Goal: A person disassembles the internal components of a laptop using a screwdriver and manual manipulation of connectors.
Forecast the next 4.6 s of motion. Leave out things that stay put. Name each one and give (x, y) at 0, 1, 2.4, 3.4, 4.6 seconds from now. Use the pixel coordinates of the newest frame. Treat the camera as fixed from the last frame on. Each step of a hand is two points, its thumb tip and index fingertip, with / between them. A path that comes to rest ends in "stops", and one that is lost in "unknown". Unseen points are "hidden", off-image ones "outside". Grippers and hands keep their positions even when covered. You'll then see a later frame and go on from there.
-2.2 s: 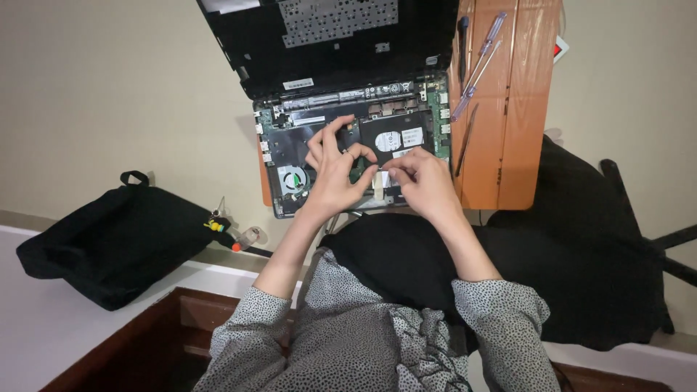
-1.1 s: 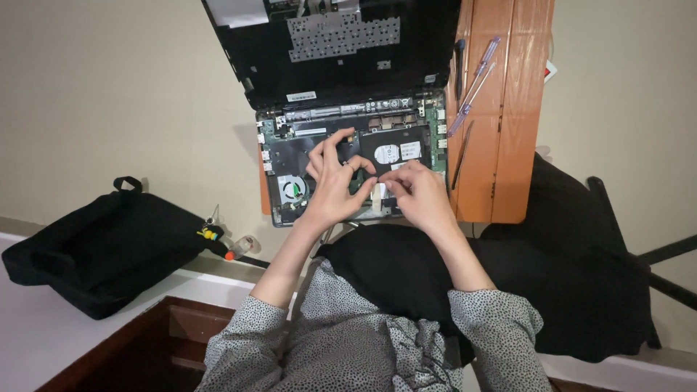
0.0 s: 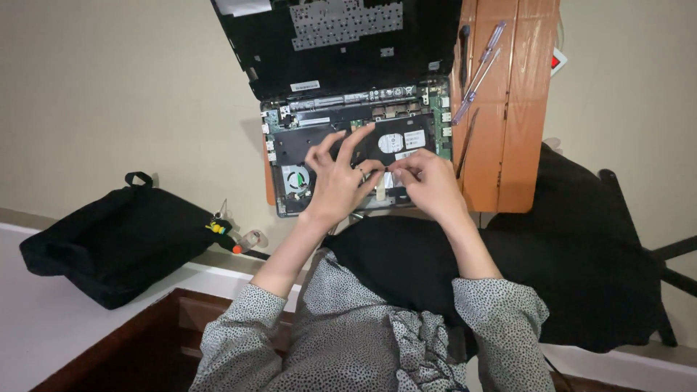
left hand: (380, 168)/(373, 168) (376, 167)/(369, 168) (378, 171)/(367, 142) (378, 169)/(367, 138) (381, 166)/(371, 138)

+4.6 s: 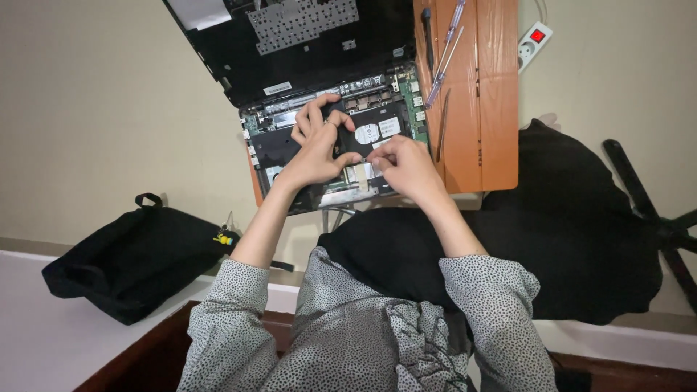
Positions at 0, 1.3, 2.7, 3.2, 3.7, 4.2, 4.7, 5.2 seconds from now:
black screwdriver with blue cap: (429, 41) (429, 41) (393, 106) (395, 131) (385, 139) (389, 147) stops
left hand: (363, 157)/(349, 131) (334, 149)/(335, 144) (343, 158)/(342, 151) (348, 160)/(345, 150) stops
right hand: (374, 162)/(370, 159) (437, 65)/(440, 56) (373, 132)/(380, 114) (370, 153)/(374, 141) (369, 163)/(371, 151) (375, 166)/(372, 155) stops

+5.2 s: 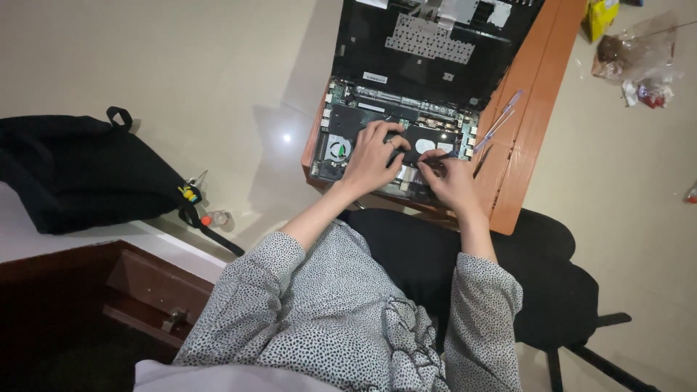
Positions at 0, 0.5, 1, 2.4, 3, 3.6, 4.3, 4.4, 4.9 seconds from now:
black screwdriver with blue cap: (438, 159) (433, 153) (430, 154) (430, 155) (430, 158) (426, 148) (431, 155) stops
left hand: (401, 157)/(405, 150) (407, 165)/(409, 161) (408, 168)/(409, 163) (409, 166)/(410, 161) (401, 166)/(411, 157) (409, 167)/(408, 163) stops
right hand: (420, 168)/(418, 160) (416, 162)/(418, 161) (415, 163)/(416, 161) (413, 159)/(422, 156) (420, 159)/(425, 154) (420, 156)/(427, 150) (432, 158)/(429, 141) (429, 159)/(428, 143) (422, 164)/(424, 154)

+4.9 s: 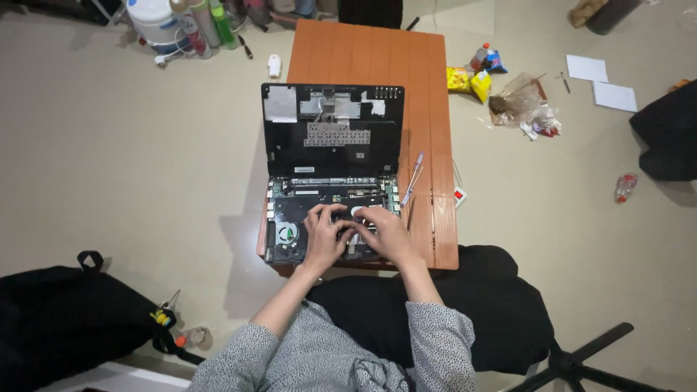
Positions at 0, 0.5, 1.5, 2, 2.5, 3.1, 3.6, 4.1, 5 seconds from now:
right hand: (354, 227)/(352, 219) (472, 190)/(431, 217) (611, 353)/(567, 317) unknown

